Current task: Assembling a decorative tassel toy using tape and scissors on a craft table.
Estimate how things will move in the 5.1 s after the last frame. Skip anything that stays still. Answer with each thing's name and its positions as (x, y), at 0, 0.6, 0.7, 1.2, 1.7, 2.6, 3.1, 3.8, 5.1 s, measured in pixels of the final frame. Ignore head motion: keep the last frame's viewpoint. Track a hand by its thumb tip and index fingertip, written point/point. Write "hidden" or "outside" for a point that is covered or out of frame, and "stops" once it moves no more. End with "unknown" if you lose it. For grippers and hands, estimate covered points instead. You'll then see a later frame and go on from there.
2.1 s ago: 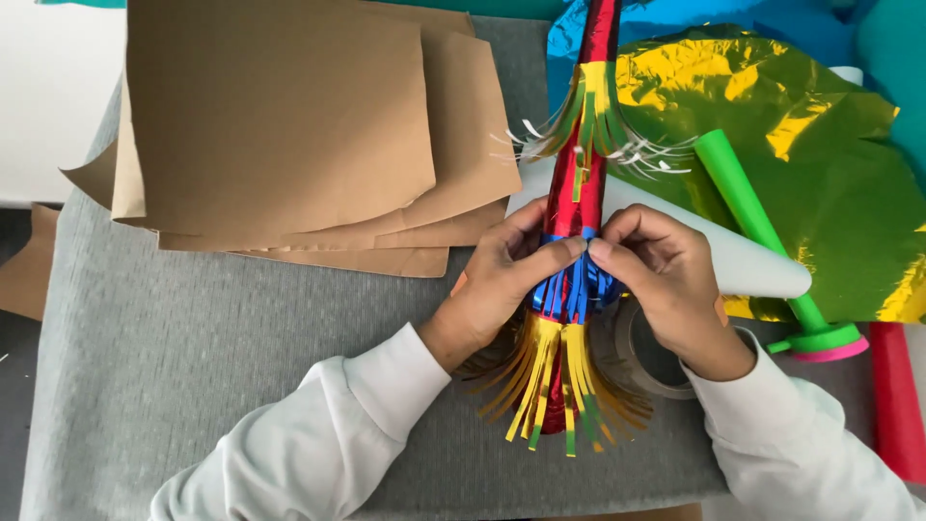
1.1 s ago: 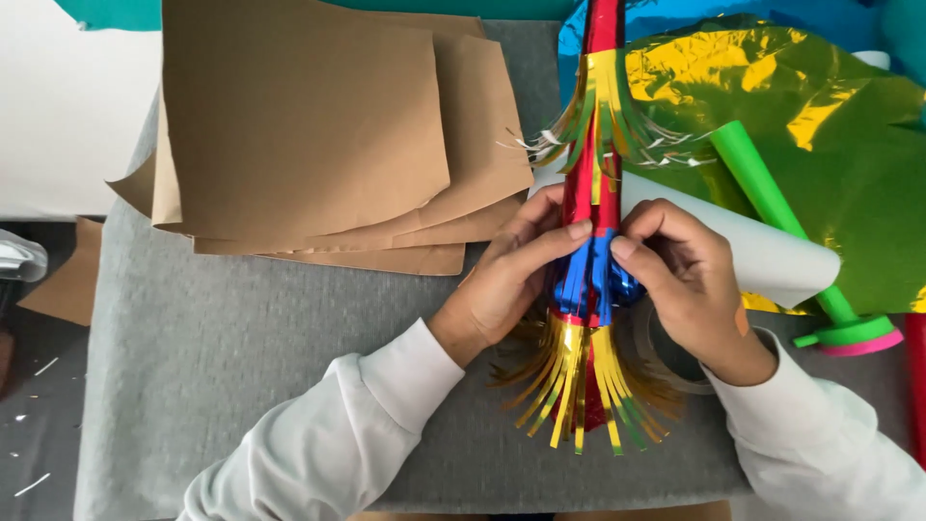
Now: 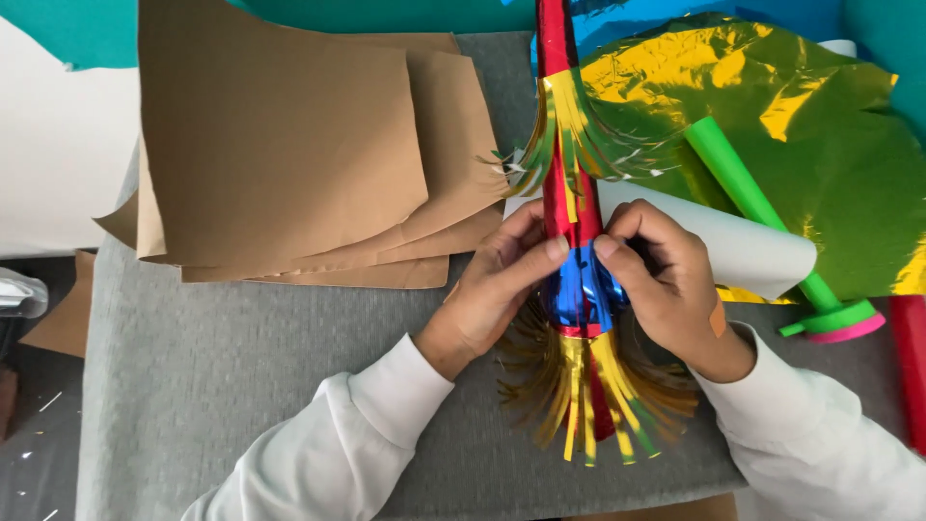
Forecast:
red foil party horn with gold tassels: (573, 214) (570, 217) (571, 214) (559, 213) (549, 213) (564, 212) (554, 209) (564, 203) (549, 199)
blue foil fringe strip: (582, 288) (571, 291) (572, 290) (570, 282) (565, 281) (568, 277) (561, 273) (573, 273) (567, 269)
left hand: (570, 242)/(578, 205) (575, 252)/(579, 207) (572, 248)/(580, 205) (567, 247)/(574, 208) (573, 245)/(574, 194) (566, 251)/(572, 201) (566, 244)/(571, 190) (557, 234)/(580, 204) (563, 235)/(560, 186)
right hand: (605, 236)/(610, 259) (605, 241)/(604, 263) (605, 239)/(608, 264) (602, 240)/(605, 256) (587, 242)/(596, 248) (595, 238)/(604, 245) (591, 232)/(603, 241) (587, 234)/(612, 246) (595, 231)/(594, 241)

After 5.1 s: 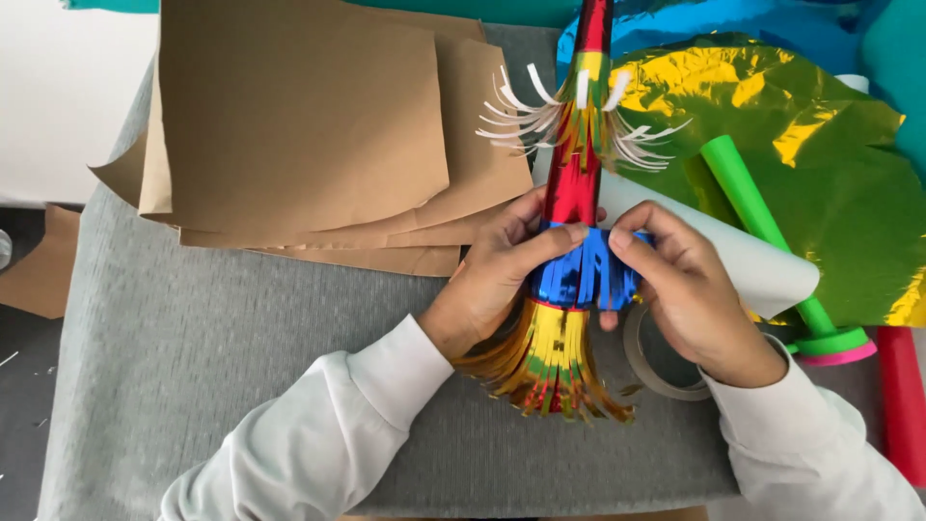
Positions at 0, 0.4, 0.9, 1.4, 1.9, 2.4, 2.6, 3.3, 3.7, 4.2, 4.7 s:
red foil party horn with gold tassels: (573, 197) (570, 196) (574, 201) (586, 207) (625, 182) (621, 211) (621, 213) (630, 230) stops
blue foil fringe strip: (584, 269) (578, 264) (581, 272) (584, 283) (614, 265) (612, 294) (615, 292) (616, 304) (610, 297) stops
left hand: (587, 235)/(585, 186) (580, 227)/(588, 199) (580, 229)/(593, 198) (591, 250)/(600, 186) (639, 223)/(631, 172) (633, 237)/(608, 203) (629, 244)/(613, 206) (637, 258)/(636, 215) (620, 238)/(635, 216) (639, 251)/(638, 221) (645, 253)/(644, 221)
right hand: (616, 234)/(612, 245) (636, 230)/(626, 236) (608, 234)/(617, 256) (605, 244)/(606, 255) (624, 235)/(632, 248) (641, 251)/(656, 255) (652, 259)/(654, 265) (668, 266)/(657, 280) (668, 252)/(660, 274) (657, 260)/(654, 275) (675, 262)/(660, 265)

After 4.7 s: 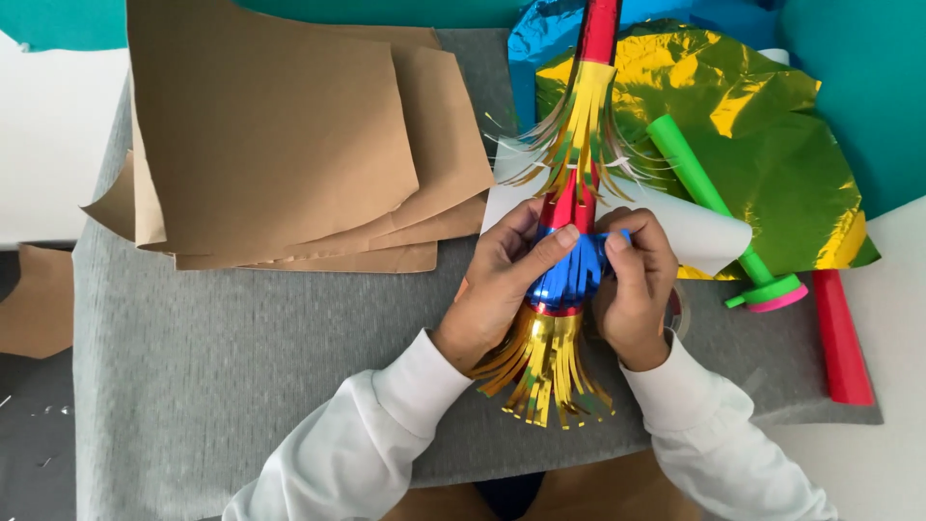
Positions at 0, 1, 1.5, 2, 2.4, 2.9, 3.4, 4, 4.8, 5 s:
red foil party horn with gold tassels: (570, 211) (567, 198) (553, 197) (521, 185) (537, 196) (584, 245) (563, 220) (571, 231) stops
blue foil fringe strip: (569, 271) (555, 263) (549, 262) (521, 248) (521, 270) (546, 322) (537, 303) (540, 310) stops
roll of clear tape: (657, 316) (657, 316) (657, 316) (632, 308) (644, 300) (638, 292) (601, 305) (610, 305) stops
left hand: (582, 231)/(584, 203) (576, 229)/(577, 195) (575, 230)/(570, 203) (534, 215)/(551, 188) (538, 240)/(568, 198) (565, 293)/(620, 258) (553, 270)/(610, 247) (564, 280)/(617, 252) (567, 278)/(615, 248) (566, 276)/(613, 245)
right hand: (617, 235)/(606, 239) (588, 230)/(599, 236) (579, 229)/(588, 243) (593, 327)/(615, 313) (651, 343)/(654, 323) (629, 356)/(632, 328) (614, 340)/(602, 329) (626, 324)/(604, 340) (620, 332)/(595, 332) (621, 333)/(598, 332)

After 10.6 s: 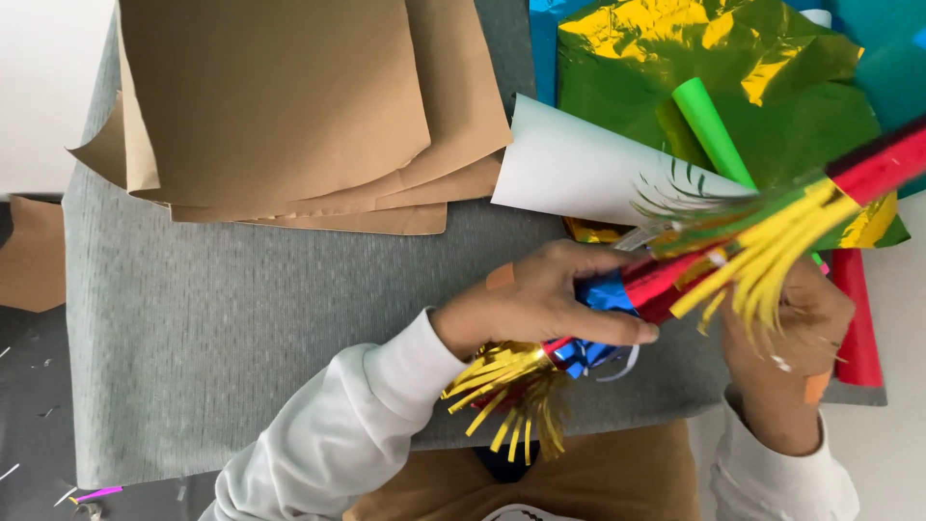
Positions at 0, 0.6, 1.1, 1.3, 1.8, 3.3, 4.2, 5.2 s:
red foil party horn with gold tassels: (668, 284) (700, 326) (675, 307) (612, 203) (617, 198) (578, 161) (584, 169) (587, 170)
blue foil fringe strip: (599, 318) (623, 344) (598, 321) (559, 288) (556, 274) (538, 243) (547, 248) (552, 261)
roll of clear tape: hidden (644, 275) (640, 277) (637, 279) hidden hidden hidden (521, 201)
black-handled scissors: hidden hidden hidden hidden hidden (698, 201) (661, 270) (633, 289)
curled white-backed gold foil sheet: (615, 174) (615, 174) (615, 174) (615, 174) (564, 149) (577, 74) stops
left hand: (646, 338)/(667, 292) (667, 383)/(662, 344) (631, 369)/(658, 308) (604, 274)/(633, 238) (613, 262)/(621, 231) (584, 210)/(601, 179) (591, 215)/(608, 186) (579, 221)/(624, 198)
right hand: (731, 267)/(755, 298) (781, 256)/(788, 262) (747, 243)/(759, 246) (692, 248)/(678, 244) (672, 201)/(672, 154) (705, 244)/(690, 180) (661, 300)/(669, 237) (617, 225)/(672, 190)

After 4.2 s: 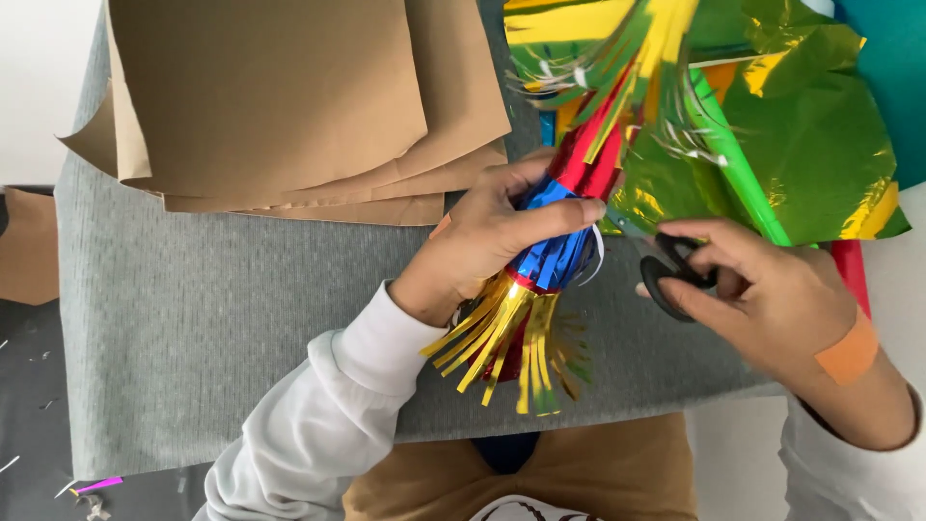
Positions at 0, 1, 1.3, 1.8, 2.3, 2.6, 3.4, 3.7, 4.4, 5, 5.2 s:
red foil party horn with gold tassels: (590, 159) (594, 160) (605, 171) (626, 225) (611, 184) (624, 199) (620, 198) (620, 199) (607, 191) (624, 199) (624, 198)
blue foil fringe strip: (551, 240) (557, 253) (562, 268) (569, 299) (579, 265) (588, 273) (587, 275) (589, 275) (584, 260) (585, 277) (584, 276)
black-handled scissors: (666, 263) (637, 283) stops
small piece of clear tape: hidden hidden hidden hidden (659, 278) (644, 267) (653, 265) (670, 268) (658, 238) (665, 254) (664, 253)
left hand: (597, 206)/(614, 177) (585, 212)/(631, 189) (591, 227)/(631, 211) (587, 256)/(639, 235) (613, 233)/(625, 221) (630, 255)/(637, 238) (626, 263)/(642, 226) (624, 267)/(646, 220) (628, 260)/(639, 208) (629, 273)/(640, 249) (627, 271)/(642, 245)
right hand: (665, 293)/(674, 229) (623, 217)/(680, 180) (632, 232)/(668, 199) (675, 323)/(690, 308) (684, 270)/(690, 253) (666, 274)/(667, 260) (668, 263)/(668, 251) (689, 249)/(669, 256) (692, 233)/(666, 227) (697, 229)/(685, 214) (693, 224)/(695, 204)

